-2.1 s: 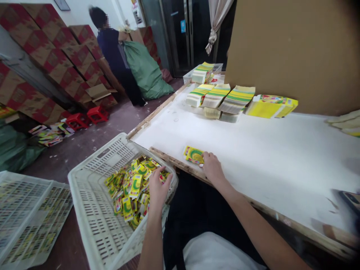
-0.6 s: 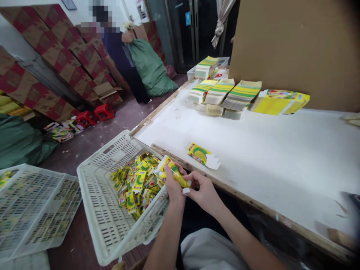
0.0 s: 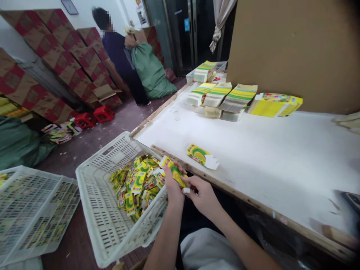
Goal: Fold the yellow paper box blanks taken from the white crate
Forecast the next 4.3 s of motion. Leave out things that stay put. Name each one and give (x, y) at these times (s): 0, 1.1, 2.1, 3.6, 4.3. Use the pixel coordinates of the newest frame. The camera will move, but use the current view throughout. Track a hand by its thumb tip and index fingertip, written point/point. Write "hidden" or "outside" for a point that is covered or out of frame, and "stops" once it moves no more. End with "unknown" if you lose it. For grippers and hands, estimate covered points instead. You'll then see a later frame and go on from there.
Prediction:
yellow paper box blank: (175, 173) (192, 170) (186, 177) (192, 174) (192, 177)
left hand: (163, 165)/(177, 165) (183, 169)/(189, 171) (193, 192)/(177, 163) (193, 182)/(187, 168) (194, 186)/(189, 171)
right hand: (188, 189)/(180, 179) (196, 178)/(200, 180) (210, 176)/(197, 176) (202, 178)/(192, 171) (206, 179)/(191, 176)

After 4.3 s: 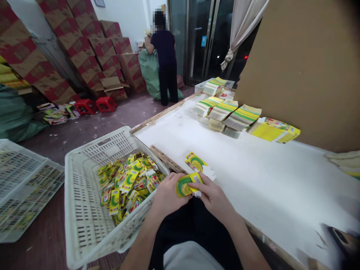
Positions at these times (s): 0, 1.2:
left hand: (189, 194)/(188, 178) (180, 176)/(173, 171)

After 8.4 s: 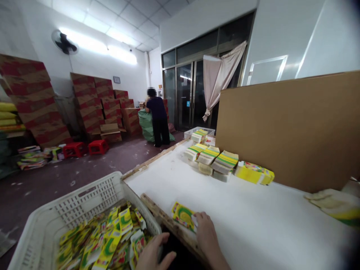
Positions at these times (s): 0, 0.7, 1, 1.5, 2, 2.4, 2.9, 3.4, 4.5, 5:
yellow paper box blank: (184, 215) (186, 208) (184, 207) (183, 205) (157, 240) (156, 241) (179, 236) (179, 238) (192, 261) (189, 256)
right hand: (200, 224)/(193, 217) (196, 217)/(191, 208) (196, 217)/(191, 207) (192, 219)/(191, 209) (166, 262)/(172, 249) (168, 269)/(167, 248) (188, 246)/(182, 236) (193, 245)/(183, 233) (195, 238)/(188, 222) (193, 261)/(184, 241)

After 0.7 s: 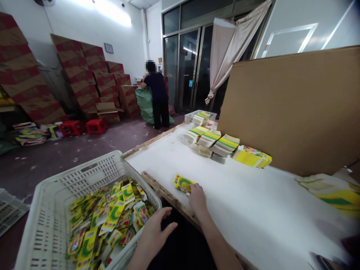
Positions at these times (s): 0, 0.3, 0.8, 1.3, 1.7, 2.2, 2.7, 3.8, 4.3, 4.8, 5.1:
yellow paper box blank: (184, 184) (183, 183) (183, 182) (158, 211) (157, 211) (179, 208) (178, 210) (190, 227) (186, 223) (184, 217) (187, 218)
right hand: (193, 192)/(189, 185) (194, 192)/(190, 184) (190, 194)/(190, 186) (166, 228)/(172, 218) (168, 234)/(167, 217) (186, 216)/(181, 208) (191, 215)/(182, 206) (193, 211)/(188, 197) (190, 226)/(182, 211) (194, 224)/(184, 215) (194, 227)/(186, 219)

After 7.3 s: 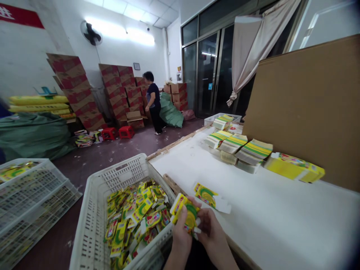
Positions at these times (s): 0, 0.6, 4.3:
yellow paper box blank: (186, 213) (179, 217) (192, 221)
right hand: (197, 234)/(198, 220) (192, 254)/(181, 227) (208, 236)/(200, 219)

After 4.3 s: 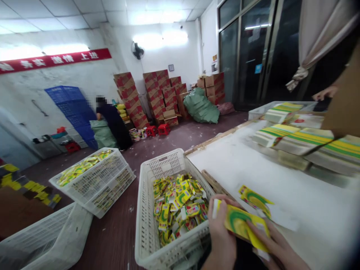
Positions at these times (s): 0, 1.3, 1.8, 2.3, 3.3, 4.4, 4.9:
yellow paper box blank: (259, 202) (259, 202) (254, 201) (238, 202) (224, 216) (266, 234) (269, 246)
left hand: (223, 203)/(224, 201) (223, 200)/(224, 202) (213, 195)/(203, 186) (235, 210)/(228, 198) (203, 196)/(219, 204) (276, 260)/(260, 209) (270, 266)/(277, 233)
right hand: (262, 246)/(250, 224) (239, 246)/(241, 230) (272, 217)/(262, 208) (253, 223)/(256, 212) (240, 235)/(233, 228) (280, 228)/(261, 209) (274, 225)/(256, 208)

